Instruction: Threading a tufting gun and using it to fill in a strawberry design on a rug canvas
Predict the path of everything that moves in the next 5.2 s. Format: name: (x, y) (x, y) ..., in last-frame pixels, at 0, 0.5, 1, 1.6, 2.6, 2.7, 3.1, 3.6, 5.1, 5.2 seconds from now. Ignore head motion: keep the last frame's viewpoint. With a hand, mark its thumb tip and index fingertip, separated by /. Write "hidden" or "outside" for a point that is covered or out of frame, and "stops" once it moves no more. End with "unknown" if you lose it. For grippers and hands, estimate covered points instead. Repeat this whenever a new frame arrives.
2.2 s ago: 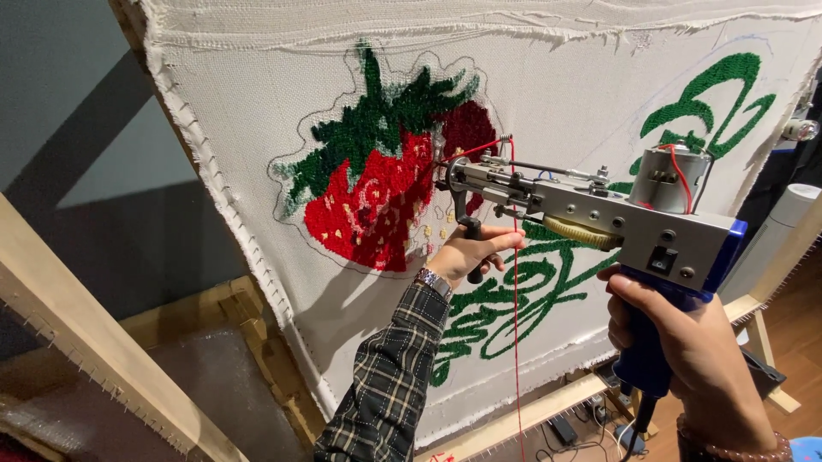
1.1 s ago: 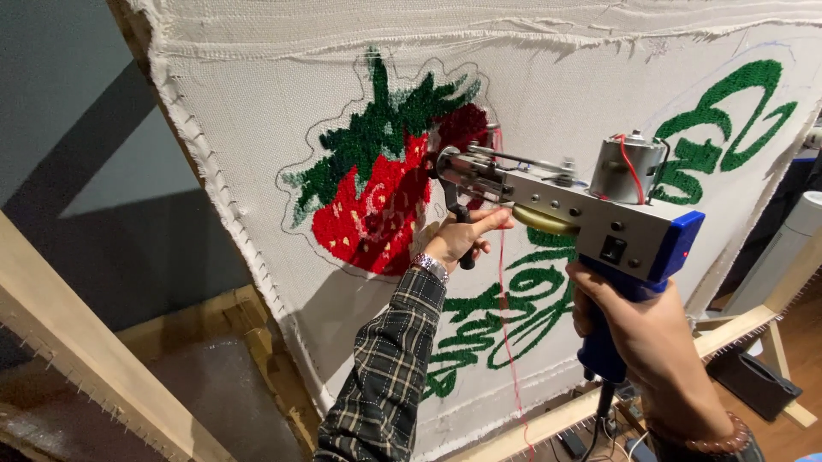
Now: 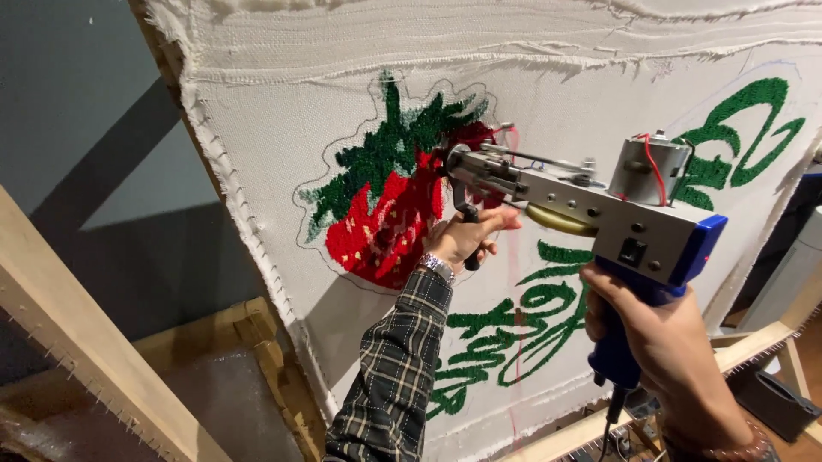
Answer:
silver and blue tufting gun: (604, 221) (639, 234) (696, 251) (657, 264) (594, 237) (594, 236) (599, 230) (599, 235) (631, 230) (656, 239)
strand of red yarn: (516, 225) (535, 239) (562, 249) (542, 268) (507, 247) (510, 248) (534, 241) (517, 241) (533, 235) (539, 238)
left hand: (510, 214)/(519, 214) (532, 237)/(542, 231) (559, 249)/(566, 247) (546, 271)/(555, 264) (521, 234)/(526, 235) (519, 234)/(526, 232) (520, 223)/(524, 227) (517, 223)/(523, 225) (537, 228)/(544, 220) (542, 237)/(554, 228)
right hand: (587, 275)/(585, 283) (629, 293)/(630, 294) (696, 313)/(671, 311) (657, 324)/(647, 327) (591, 293)/(585, 294) (591, 288)/(588, 297) (590, 280)/(585, 292) (586, 287)/(584, 296) (623, 284)/(616, 287) (644, 297)/(632, 290)

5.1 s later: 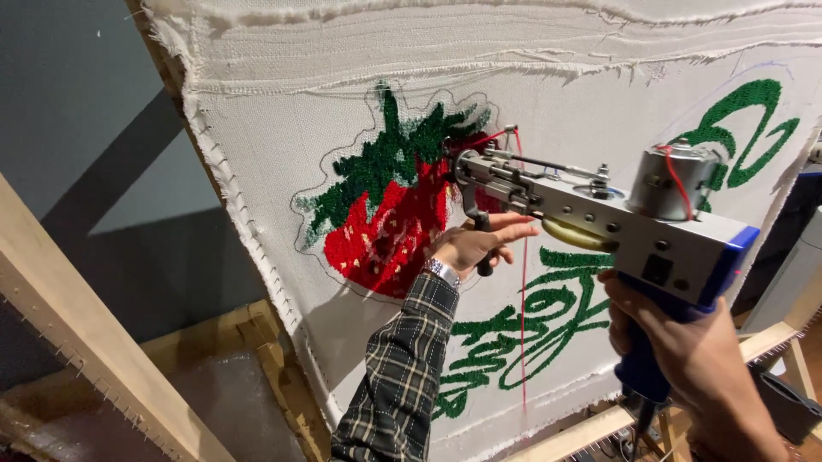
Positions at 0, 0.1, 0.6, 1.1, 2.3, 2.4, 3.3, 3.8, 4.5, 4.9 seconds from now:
silver and blue tufting gun: (619, 231) (643, 239) (701, 261) (663, 267) (589, 242) (591, 238) (603, 228) (692, 281) (726, 309) (713, 307)
strand of red yarn: (525, 237) (530, 240) (554, 253) (534, 268) (501, 253) (503, 253) hidden hidden hidden hidden
left hand: (529, 230)/(536, 222) (533, 239)/(546, 230) (562, 257)/(573, 254) (545, 273)/(555, 266) (518, 237)/(523, 247) (515, 232)/(523, 237) (518, 218)/(524, 227) (498, 232)/(498, 233) (463, 213)/(463, 210) (452, 195)/(448, 188)
right hand: (610, 284)/(604, 287) (630, 296)/(619, 290) (688, 320)/(669, 313) (658, 328)/(641, 322) (586, 296)/(580, 294) (584, 290)/(578, 293) (584, 274)/(581, 275) (694, 333)/(659, 319) (733, 363)/(685, 351) (723, 364)/(676, 357)

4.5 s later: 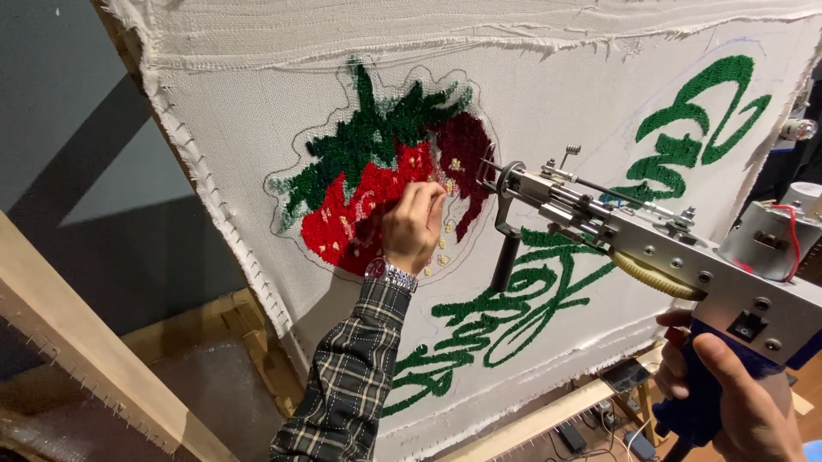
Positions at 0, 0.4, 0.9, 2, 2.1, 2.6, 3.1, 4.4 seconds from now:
silver and blue tufting gun: (694, 280) (682, 278) (677, 282) (680, 295) (681, 297) (645, 313) (612, 347) outside
left hand: (442, 194)/(442, 191) (432, 176)/(427, 169) (437, 205)/(412, 185) (460, 221)/(433, 167) (459, 226)/(438, 172) (484, 315)/(466, 279) (485, 352)/(492, 352) outside
right hand: (699, 331)/(656, 321) (690, 332)/(648, 328) (685, 335)/(645, 330) (688, 349)/(662, 337) (691, 351)/(665, 336) (692, 355)/(643, 345) (673, 403)/(616, 391) (550, 442)/(551, 442)

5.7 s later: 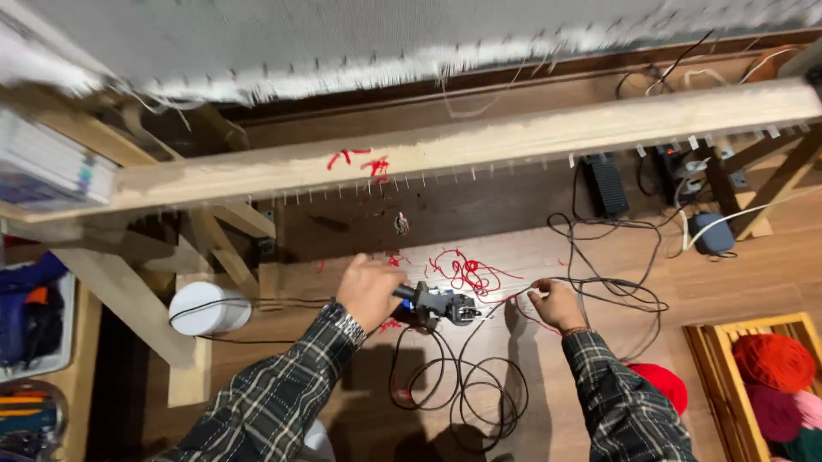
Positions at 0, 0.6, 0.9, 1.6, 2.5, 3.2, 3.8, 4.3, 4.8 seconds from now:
silver and blue tufting gun: (437, 304) (453, 301) (445, 292) (442, 294) (442, 301) stops
strand of red yarn: (473, 273) (460, 279) (469, 284) (490, 364) (502, 346) (497, 343) (494, 341) (492, 340) (493, 355)
left hand: (403, 291)/(403, 290) (424, 284)/(427, 282) (415, 282)/(417, 277) (414, 295)/(406, 277) (446, 325)/(422, 274) (445, 325)/(421, 276) (444, 324)/(420, 278) (443, 324)/(419, 278) (451, 328)/(423, 270)
right hand: (529, 294)/(531, 286) (514, 281)/(515, 277) (533, 272)/(539, 276) (524, 273)/(524, 265) (480, 284)/(475, 276) (482, 284)/(473, 279) (478, 284)/(468, 281) (477, 283)/(468, 280) (493, 283)/(485, 276)

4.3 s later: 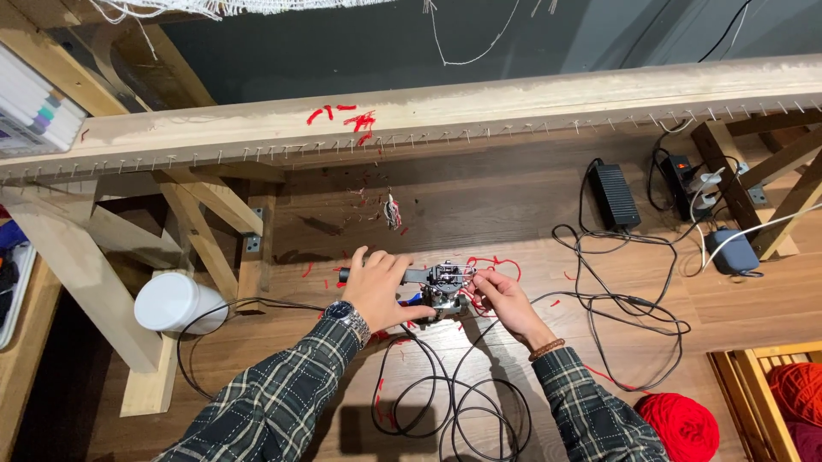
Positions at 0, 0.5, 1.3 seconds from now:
left hand: (435, 313)/(411, 263) (442, 314)/(414, 252) (473, 278)/(472, 278)
right hand: (475, 279)/(465, 276) (493, 277)/(484, 270) (488, 283)/(479, 268)

